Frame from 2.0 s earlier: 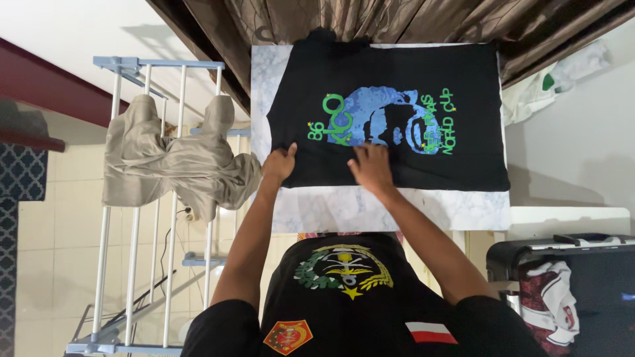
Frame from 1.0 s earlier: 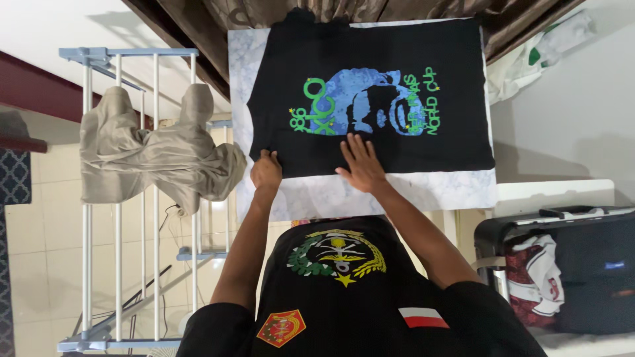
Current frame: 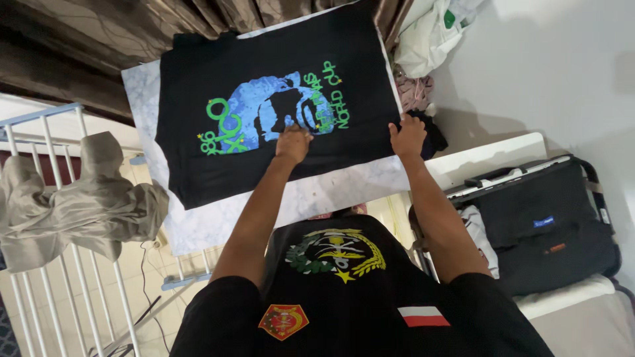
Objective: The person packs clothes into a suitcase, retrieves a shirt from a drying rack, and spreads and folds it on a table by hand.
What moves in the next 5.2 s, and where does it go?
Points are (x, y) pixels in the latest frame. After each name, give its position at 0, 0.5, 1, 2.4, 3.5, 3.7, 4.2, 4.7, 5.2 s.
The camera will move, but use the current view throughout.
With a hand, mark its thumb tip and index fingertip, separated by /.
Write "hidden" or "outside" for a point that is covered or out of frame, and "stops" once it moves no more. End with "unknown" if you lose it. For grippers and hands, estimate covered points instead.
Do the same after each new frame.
black T-shirt with blue and green print: (278, 109) (275, 110) (279, 109) (266, 120) (258, 140) (262, 153) (265, 171) (266, 160) (268, 152)
left hand: (311, 138)/(306, 136) (306, 131)/(304, 132) (336, 150)/(325, 131) (226, 199)/(202, 187) (221, 231)/(195, 211) (224, 241)/(197, 220) (225, 249)/(196, 232) (215, 209)/(201, 211) (182, 133)/(175, 132)
right hand: (391, 125)/(404, 113) (392, 117)/(399, 116) (334, 156)/(337, 132) (256, 204)/(252, 174) (264, 216)/(279, 181) (267, 225)/(281, 191) (270, 244)/(283, 204) (265, 196)/(280, 187) (233, 120)/(243, 106)

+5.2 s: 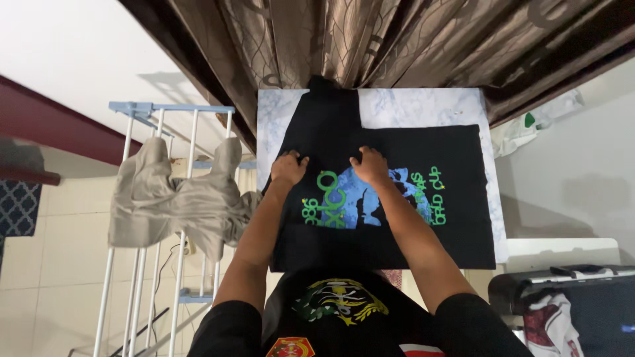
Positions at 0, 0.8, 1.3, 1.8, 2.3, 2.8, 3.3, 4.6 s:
left hand: (307, 159)/(297, 157) (323, 94)/(312, 83) (314, 88)/(317, 83) (295, 152)/(297, 144) (290, 160)/(290, 159) (302, 130)/(289, 129) (316, 155)/(308, 133) (294, 128)/(296, 121)
right hand: (352, 160)/(361, 150) (349, 102)/(362, 97) (358, 99)/(361, 95) (359, 152)/(357, 147) (345, 169)/(349, 172) (351, 153)/(362, 151) (325, 160)/(336, 137) (347, 146)/(350, 136)

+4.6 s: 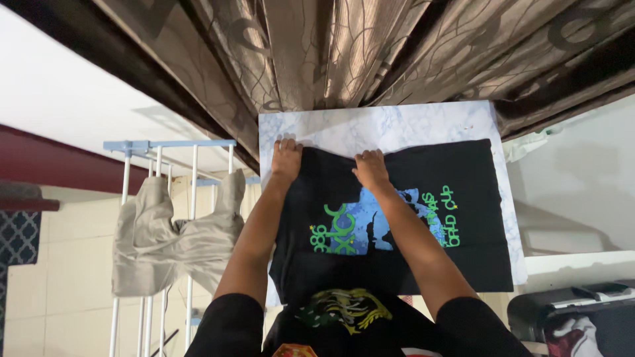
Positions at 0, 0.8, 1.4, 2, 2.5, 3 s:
black T-shirt with blue and green print: (387, 220) (396, 244) (394, 253) (396, 245) (397, 244) (397, 249)
left hand: (297, 153)/(299, 145) (306, 236)/(306, 228) (299, 256)/(294, 242) (297, 216)/(288, 219) (293, 211)/(281, 207) (399, 216)/(383, 198)
right hand: (353, 169)/(356, 158) (374, 221)/(374, 214) (369, 251)/(369, 244) (356, 249)/(356, 241) (351, 245)/(349, 236) (432, 223)/(425, 202)

